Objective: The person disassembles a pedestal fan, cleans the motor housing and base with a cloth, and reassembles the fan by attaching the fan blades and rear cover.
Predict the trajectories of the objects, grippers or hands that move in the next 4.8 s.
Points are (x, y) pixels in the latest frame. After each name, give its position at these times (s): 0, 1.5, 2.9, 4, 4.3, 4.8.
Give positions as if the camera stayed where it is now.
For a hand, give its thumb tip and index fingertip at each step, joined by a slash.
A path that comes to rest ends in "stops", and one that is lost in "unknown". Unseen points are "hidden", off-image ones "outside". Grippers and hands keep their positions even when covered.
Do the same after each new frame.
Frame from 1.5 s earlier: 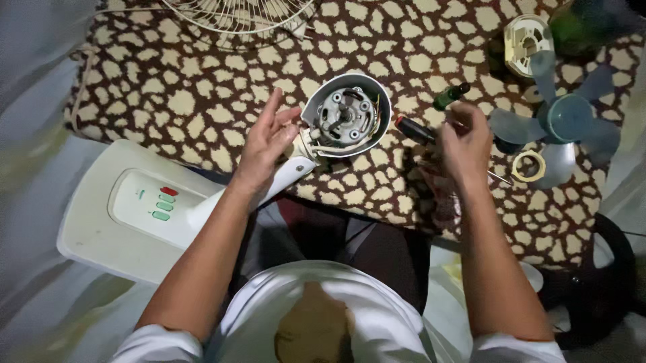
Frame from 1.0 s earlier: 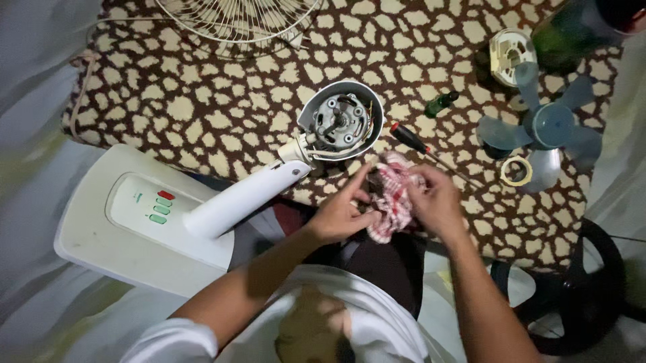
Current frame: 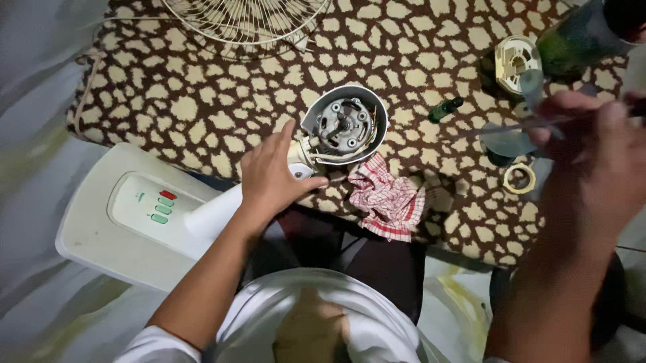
screwdriver with black and red handle: (570, 118) (459, 81) (499, 85) (466, 131) (475, 127) (480, 154)
left hand: (323, 186)/(287, 121) (324, 178)/(297, 125) (338, 180)/(339, 126) (341, 164)/(319, 105) (339, 165)/(318, 107) (337, 168)/(310, 110)
right hand: (577, 106)/(592, 99) (457, 75)/(469, 68) (497, 81)/(506, 77) (452, 126)/(468, 126) (464, 120)/(478, 116) (470, 150)/(482, 152)

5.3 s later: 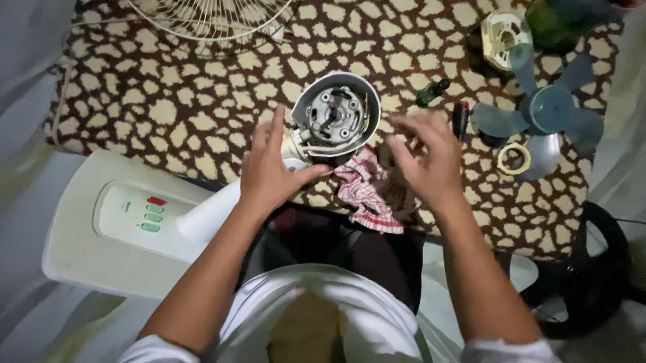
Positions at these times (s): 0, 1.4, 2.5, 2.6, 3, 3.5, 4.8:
white fan body with exposed motor: (257, 183) (252, 188) (237, 156) (235, 156) (237, 156) (260, 162) (277, 181)
left hand: (323, 173)/(277, 104) (309, 183)/(289, 120) (333, 162)/(333, 89) (332, 162)/(331, 89) (336, 163)/(340, 89) (319, 160)/(317, 92) (310, 132)/(292, 87)
right hand: (388, 142)/(395, 122) (341, 117)/(357, 109) (407, 98)/(410, 90) (410, 98)/(419, 93) (416, 98)/(424, 96) (432, 109)/(430, 95) (338, 151)/(383, 75)

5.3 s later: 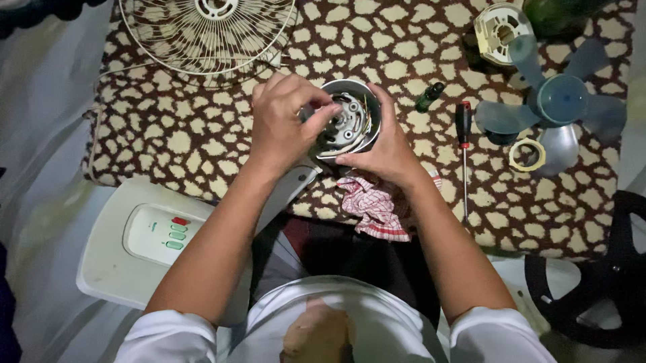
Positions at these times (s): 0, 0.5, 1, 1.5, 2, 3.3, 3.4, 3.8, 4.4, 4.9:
white fan body with exposed motor: (285, 192) (284, 194) (281, 194) (280, 194) (282, 196) (262, 198) (262, 198) (238, 206) (228, 208) (220, 207)
screwdriver with black and red handle: (464, 147) (464, 147) (464, 147) (464, 147) (464, 147) (453, 154) (448, 153) (471, 128) (418, 99) (410, 98)
left hand: (337, 110)/(324, 105) (335, 112)/(332, 105) (334, 118)/(335, 107) (336, 125)/(326, 101) (330, 120)/(329, 104) (348, 218)/(344, 187) (334, 215)/(323, 187) (314, 176)/(260, 126) (317, 164)/(268, 119) (316, 165)/(269, 121)
right hand: (336, 163)/(371, 84) (337, 165)/(370, 87) (335, 166)/(369, 85) (337, 167)/(370, 87) (336, 167)/(369, 88) (442, 156)/(461, 146) (436, 153)/(464, 139) (478, 123)/(483, 113) (430, 90)/(442, 84) (421, 88)/(436, 85)

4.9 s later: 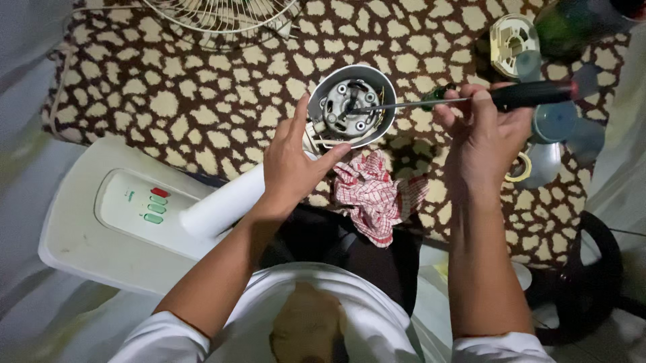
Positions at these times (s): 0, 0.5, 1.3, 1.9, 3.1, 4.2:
white fan body with exposed motor: (257, 183) (259, 181) (363, 196) (363, 196) (340, 164) (281, 197)
screwdriver with black and red handle: (482, 98) (488, 102) (551, 147) (490, 144) (471, 152) (471, 152)
red and white checkered cloth: (371, 196) (371, 196) (371, 196) (388, 198) (383, 159) (404, 161)
left hand: (347, 151)/(303, 96) (347, 150)/(303, 95) (338, 170)/(307, 134) (367, 216)/(379, 186) (346, 157)/(321, 96) (321, 177)/(300, 119)
right hand: (480, 90)/(494, 89) (485, 93)/(499, 87) (576, 155)/(558, 146) (491, 151)/(501, 154) (387, 153)/(395, 136) (413, 164)/(425, 149)

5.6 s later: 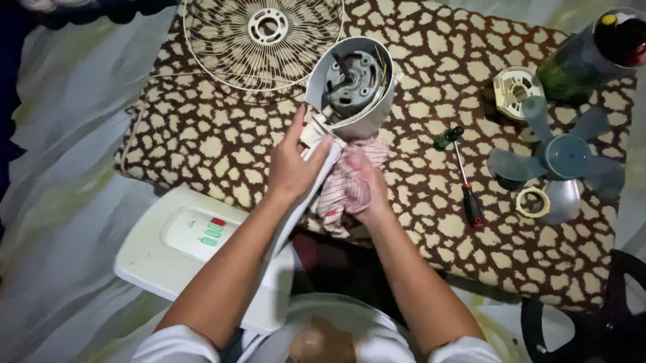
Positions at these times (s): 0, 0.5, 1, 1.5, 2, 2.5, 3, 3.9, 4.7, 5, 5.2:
white fan body with exposed motor: (308, 187) (336, 187) (359, 189) (371, 167) (365, 188) (364, 188) (368, 175) (375, 173) (330, 184) (301, 185) (290, 196)
red and white checkered cloth: (349, 185) (358, 166) (385, 175) (394, 147) (358, 147) (362, 161) (364, 214) (366, 247) (441, 204) (416, 210) (416, 210)
left hand: (325, 141)/(299, 106) (336, 146)/(337, 140) (356, 234)/(363, 188) (374, 221)/(367, 186) (374, 221)/(351, 191) (371, 223)/(366, 206) (354, 208)/(361, 211) (380, 202)/(380, 209) (340, 223)/(334, 194) (309, 221)/(316, 188) (301, 200)/(300, 168)
right hand: (354, 151)/(338, 154) (341, 145)/(339, 140) (381, 148)/(360, 137) (394, 114)/(379, 119) (359, 169)/(368, 148) (371, 188)/(368, 156) (365, 235)/(365, 220) (356, 261)/(358, 252) (359, 184)/(379, 164) (302, 169)/(301, 151) (290, 180)/(303, 164)

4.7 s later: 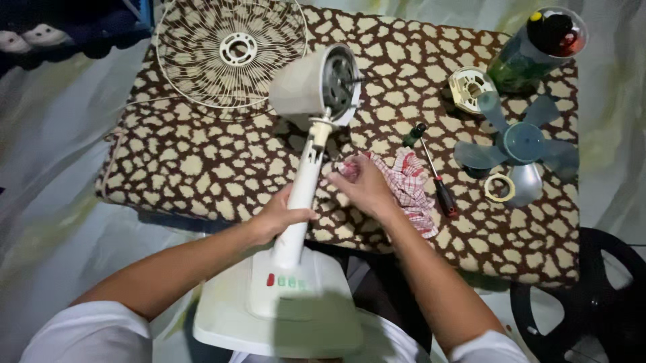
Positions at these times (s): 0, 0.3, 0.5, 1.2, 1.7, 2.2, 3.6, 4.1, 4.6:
white fan body with exposed motor: (305, 184) (276, 185) (265, 197) (265, 212) (265, 216) (273, 207) (273, 215) stops
red and white checkered cloth: (402, 187) (379, 196) stops
left hand: (314, 216)/(308, 192) (282, 215)/(288, 185) (272, 194)/(272, 167) (299, 188)/(296, 170) (306, 195)/(303, 180) (314, 175)/(308, 164) (306, 193)/(299, 178) stops
right hand: (329, 178)/(348, 160) (273, 167)/(272, 152) (263, 179)/(275, 165) (391, 36)/(362, 56) (311, 62)/(301, 96) (334, 144)/(326, 125) (331, 130)/(340, 118) (331, 130)/(337, 122) (336, 142)/(332, 112)

